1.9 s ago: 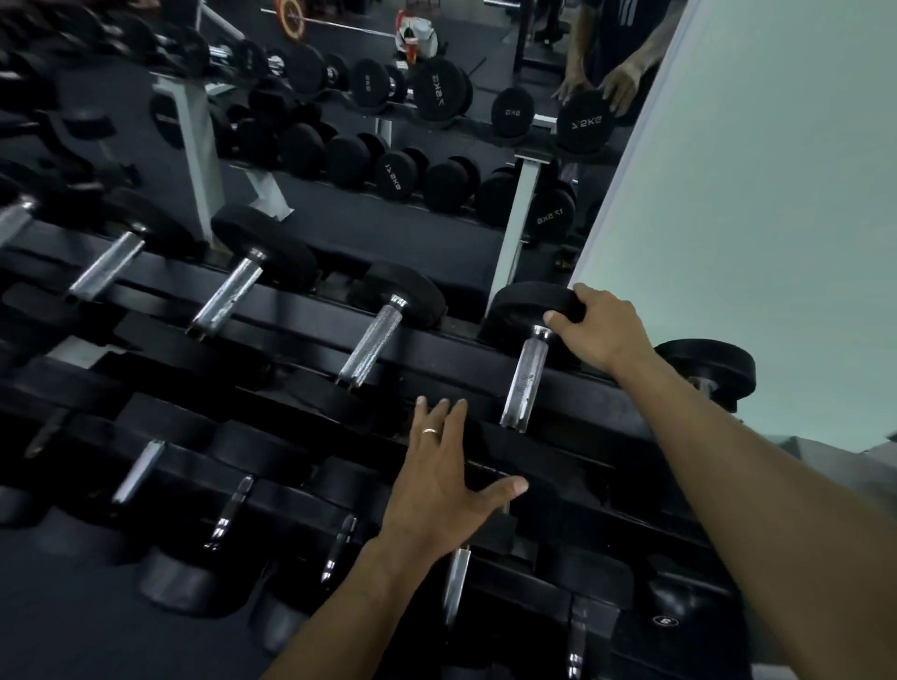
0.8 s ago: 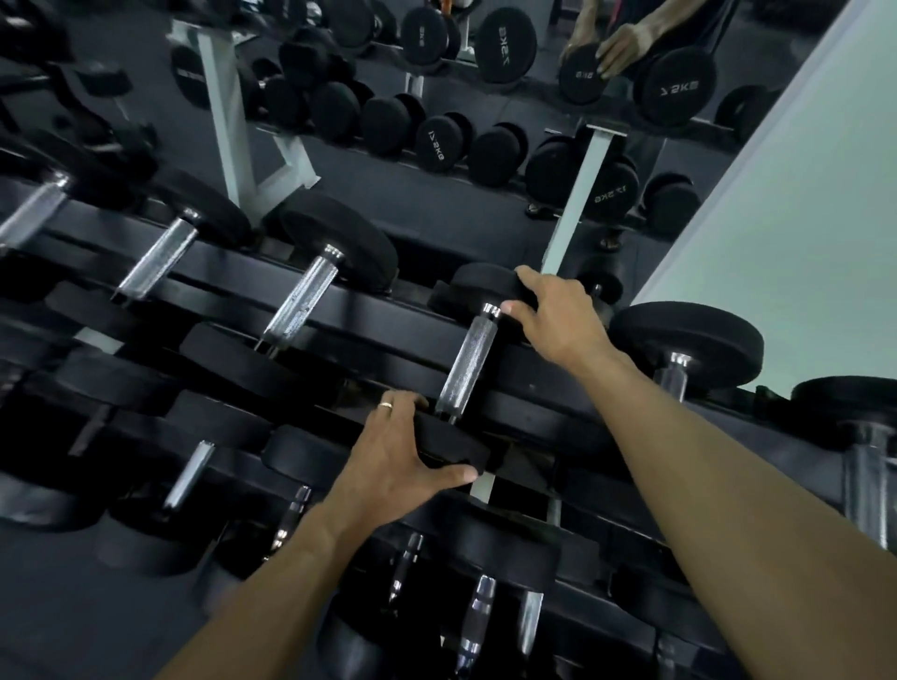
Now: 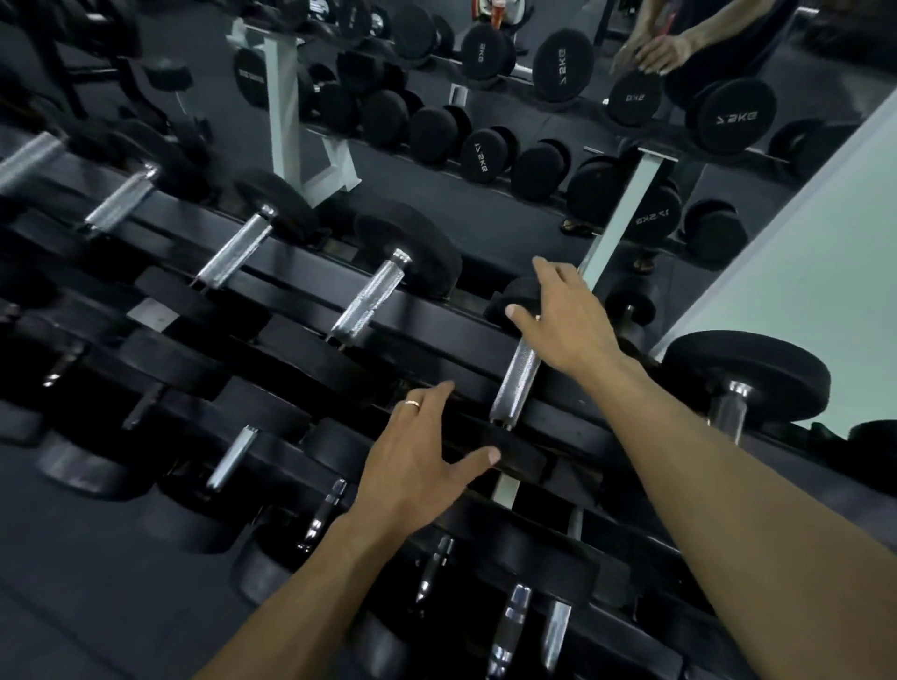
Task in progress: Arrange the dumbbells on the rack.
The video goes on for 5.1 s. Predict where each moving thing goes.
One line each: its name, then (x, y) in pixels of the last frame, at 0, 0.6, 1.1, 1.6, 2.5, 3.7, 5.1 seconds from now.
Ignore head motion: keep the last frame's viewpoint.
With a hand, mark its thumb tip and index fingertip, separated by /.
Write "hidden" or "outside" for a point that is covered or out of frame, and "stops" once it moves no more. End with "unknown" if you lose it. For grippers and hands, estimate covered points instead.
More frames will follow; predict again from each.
left hand: (499, 447)/(454, 371) (345, 402)/(330, 305) (348, 401)/(334, 308) (343, 393)/(326, 303) (212, 328)/(193, 257) (119, 268)/(113, 224) (91, 248)/(68, 191)
right hand: (511, 306)/(538, 259) (408, 266)/(429, 204) (420, 252)/(431, 205) (408, 244)/(410, 200) (275, 209)/(286, 177) (159, 176)/(178, 130) (130, 153)/(154, 131)

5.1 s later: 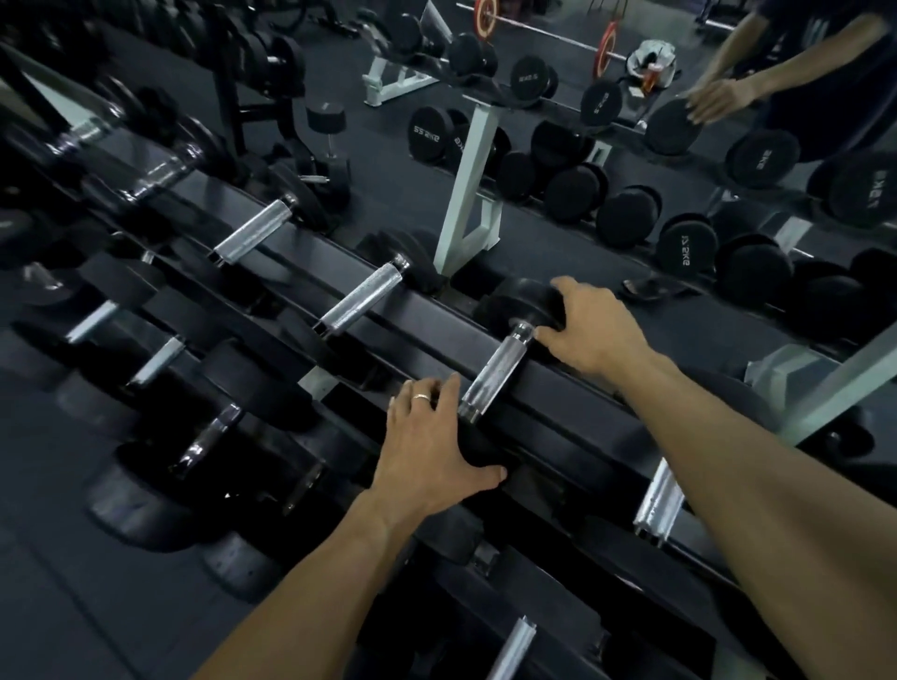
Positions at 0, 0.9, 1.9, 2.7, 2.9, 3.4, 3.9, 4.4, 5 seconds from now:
left hand: (508, 465)/(456, 367) (336, 376)/(307, 296) (322, 356)/(286, 286) (220, 289)/(217, 236) (223, 287)/(218, 237) (225, 283)/(213, 231) (150, 225)/(150, 204) (117, 218)/(119, 167) (129, 216)/(116, 170)
right hand: (536, 326)/(553, 293) (413, 264)/(415, 252) (361, 233)/(375, 207) (284, 197)/(301, 192) (291, 192)/(303, 191) (282, 189)/(293, 189) (212, 155)/(238, 132) (191, 145)/(216, 127) (195, 141)/(207, 135)

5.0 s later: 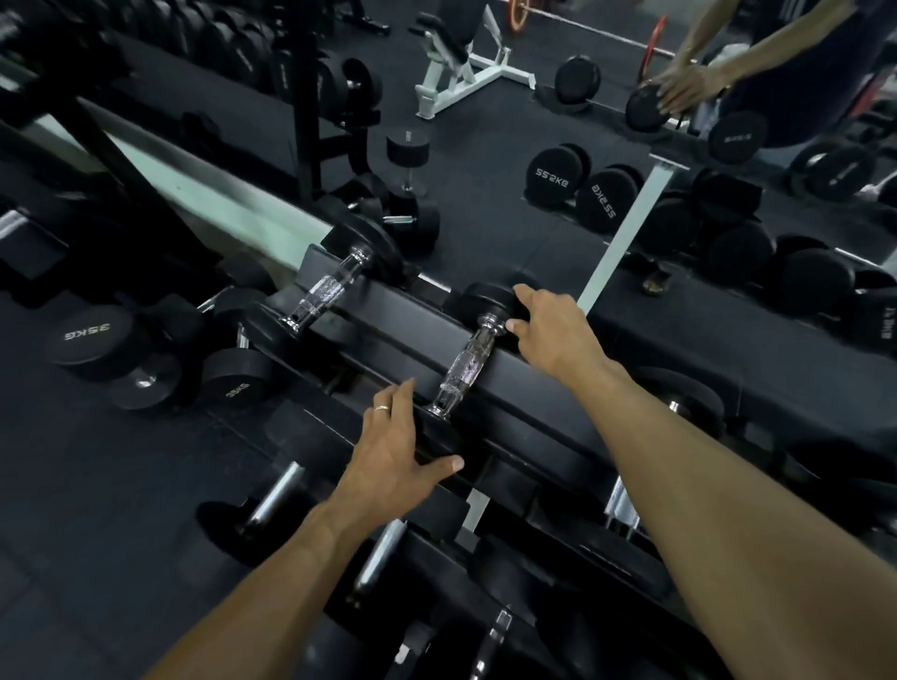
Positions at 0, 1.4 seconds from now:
left hand: (463, 457)/(413, 372) (299, 368)/(278, 292)
right hand: (512, 319)/(517, 303) (373, 256)/(382, 242)

